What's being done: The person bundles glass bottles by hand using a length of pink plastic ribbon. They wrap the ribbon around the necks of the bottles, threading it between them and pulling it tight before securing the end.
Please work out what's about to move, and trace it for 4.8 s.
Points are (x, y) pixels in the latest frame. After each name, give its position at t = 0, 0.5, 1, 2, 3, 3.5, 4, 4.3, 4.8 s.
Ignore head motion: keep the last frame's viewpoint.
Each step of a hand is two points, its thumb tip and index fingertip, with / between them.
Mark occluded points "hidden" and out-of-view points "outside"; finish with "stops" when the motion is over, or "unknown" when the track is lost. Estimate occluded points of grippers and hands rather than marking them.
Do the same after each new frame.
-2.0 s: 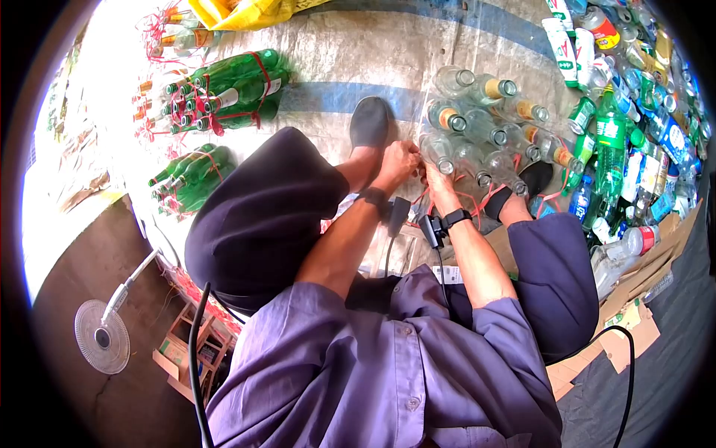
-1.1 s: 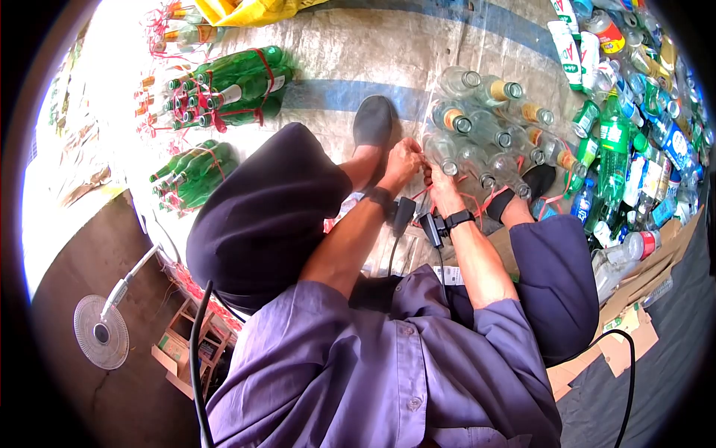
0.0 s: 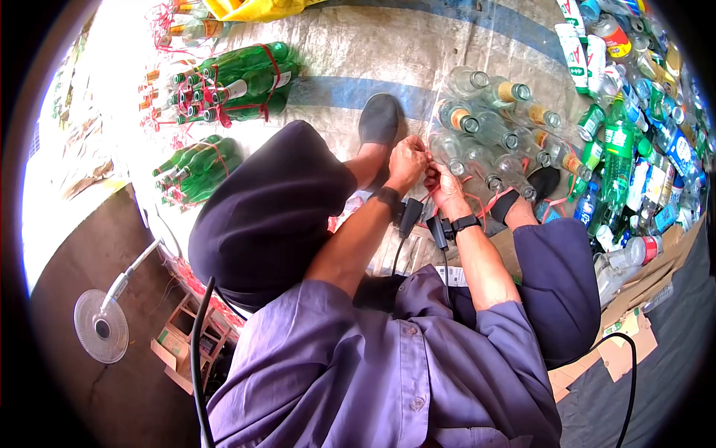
pink plastic ribbon: (432, 185) (432, 185) (433, 187) (440, 204) (474, 194) (452, 205) (447, 199) (451, 187) (485, 200)
left hand: (421, 150)/(425, 151) (427, 157)/(427, 157) (424, 150)/(423, 154) (420, 139)/(424, 140) (435, 175)/(442, 172) (439, 206)/(435, 205) (436, 196)/(442, 201) (436, 193)/(453, 180) (444, 190)/(464, 171)
right hand: (432, 158)/(429, 155) (432, 159)/(431, 158) (432, 160)/(433, 161) (440, 167)/(443, 176) (441, 192)/(437, 194) (462, 200)/(461, 195) (451, 185)/(447, 188) (445, 179)/(437, 172) (444, 178)/(434, 178)

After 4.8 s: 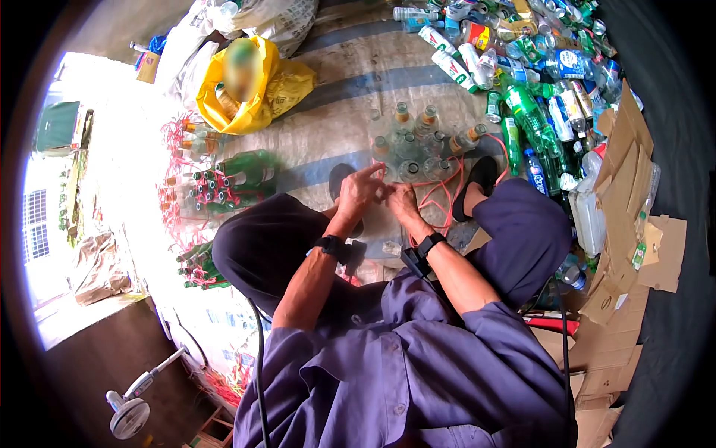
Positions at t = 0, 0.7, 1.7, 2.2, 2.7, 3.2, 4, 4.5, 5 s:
pink plastic ribbon: (416, 185) (418, 187) (422, 188) (413, 191) (406, 189) (384, 178) (464, 145) (447, 143) (444, 144)
left hand: (379, 185)/(386, 168) (388, 169)/(381, 164) (389, 173)/(380, 163) (389, 172)/(379, 173) (393, 225)/(405, 217) (311, 161)/(311, 157) (432, 102)/(423, 103) (413, 92)/(404, 91) (385, 101)/(376, 100)
right hand: (384, 186)/(379, 190) (398, 189)/(396, 193) (399, 197)/(406, 203) (404, 195)/(406, 200) (419, 180)/(417, 182) (430, 179)/(427, 181) (447, 179)/(448, 178) (446, 176)/(446, 176) (444, 174)/(443, 173)

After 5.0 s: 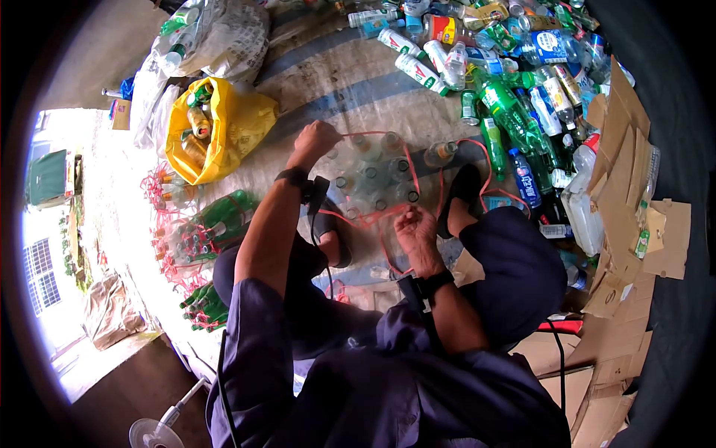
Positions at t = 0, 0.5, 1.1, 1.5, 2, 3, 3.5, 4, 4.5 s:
pink plastic ribbon: (412, 170) (384, 211) (355, 227) (350, 236) (350, 242) (398, 213) (393, 212) (395, 210) (398, 208)
left hand: (341, 134)/(333, 133) (318, 176)/(321, 173) (351, 257)/(348, 249) (356, 301)/(359, 292) (345, 335)/(347, 324) (360, 185)/(347, 168) (357, 184)/(355, 173) stops
right hand: (416, 203)/(414, 203) (404, 199)/(401, 198) (363, 224)/(359, 228) (351, 225)/(344, 233) (357, 223)/(351, 228) (360, 242)/(357, 241) (364, 253)/(360, 249) (368, 241)/(366, 241) (370, 242)/(369, 249)

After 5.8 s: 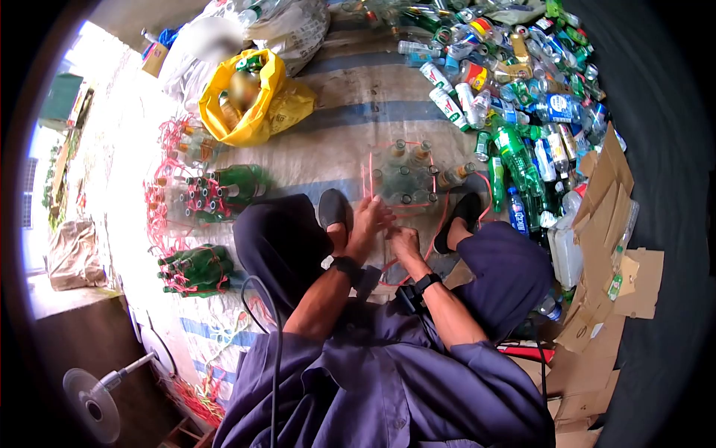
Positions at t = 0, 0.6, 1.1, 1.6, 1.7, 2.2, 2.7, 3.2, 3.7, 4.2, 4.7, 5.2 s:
pink plastic ribbon: (394, 209) (374, 196) (373, 192) (373, 195) (374, 197) (370, 190) stops
right hand: (389, 226)/(387, 234) (387, 210)/(389, 208) (364, 172)/(378, 180) (361, 172)/(371, 183) (361, 166)/(373, 176) (373, 155)/(384, 159) (391, 168)/(406, 172) (380, 169)/(393, 175) (418, 151)/(432, 151) (423, 171)/(434, 168) (430, 173)/(438, 170) (436, 173)/(447, 169)

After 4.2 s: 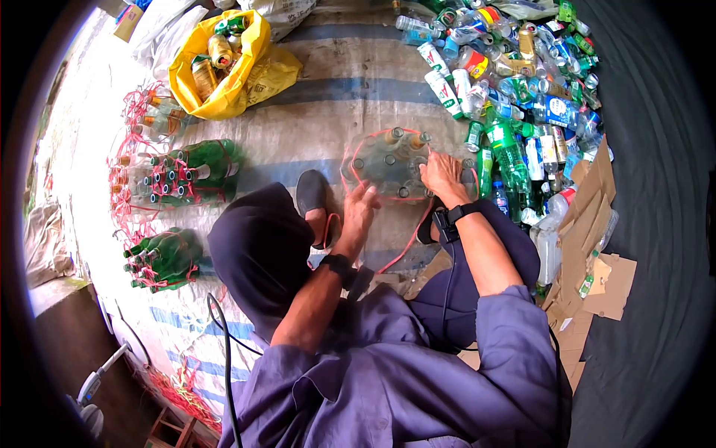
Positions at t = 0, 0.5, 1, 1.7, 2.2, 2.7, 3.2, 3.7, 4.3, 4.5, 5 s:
clear glass bottle with gold label: (465, 164) hidden hidden (454, 167) (490, 153) (452, 163) (418, 166) (416, 168) (414, 167) (416, 168) (409, 168)
right hand: (421, 163)/(432, 160) (428, 166)/(435, 163) (435, 167)/(446, 163) (459, 158)/(469, 161) (518, 144)/(530, 155) (489, 152)/(504, 161) (430, 157)/(444, 158) (434, 162)/(450, 157) (433, 159)/(450, 137) (437, 161)/(454, 140) (422, 159)/(447, 135)

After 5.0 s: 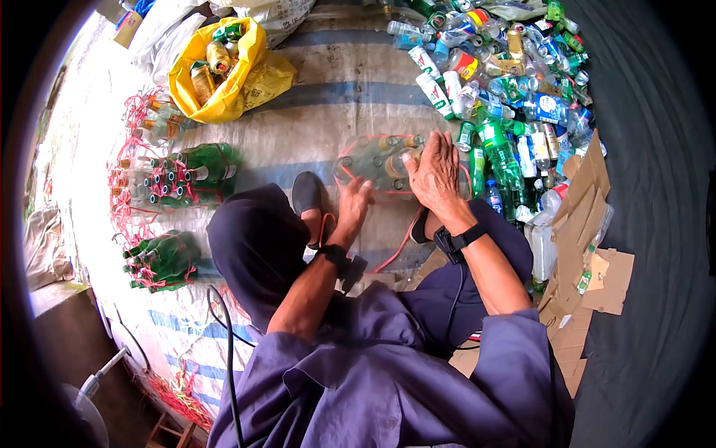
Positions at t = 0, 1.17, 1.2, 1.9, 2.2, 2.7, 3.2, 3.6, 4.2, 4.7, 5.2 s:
right hand: (410, 154)/(434, 130) (386, 164)/(419, 135) (385, 164)/(418, 136) (388, 163)/(417, 134) (404, 188)/(425, 156) (403, 200)/(415, 167) (398, 213)/(397, 181) (391, 214)/(386, 182) (388, 211)/(385, 182) (387, 212)/(384, 183) (390, 205)/(396, 172)

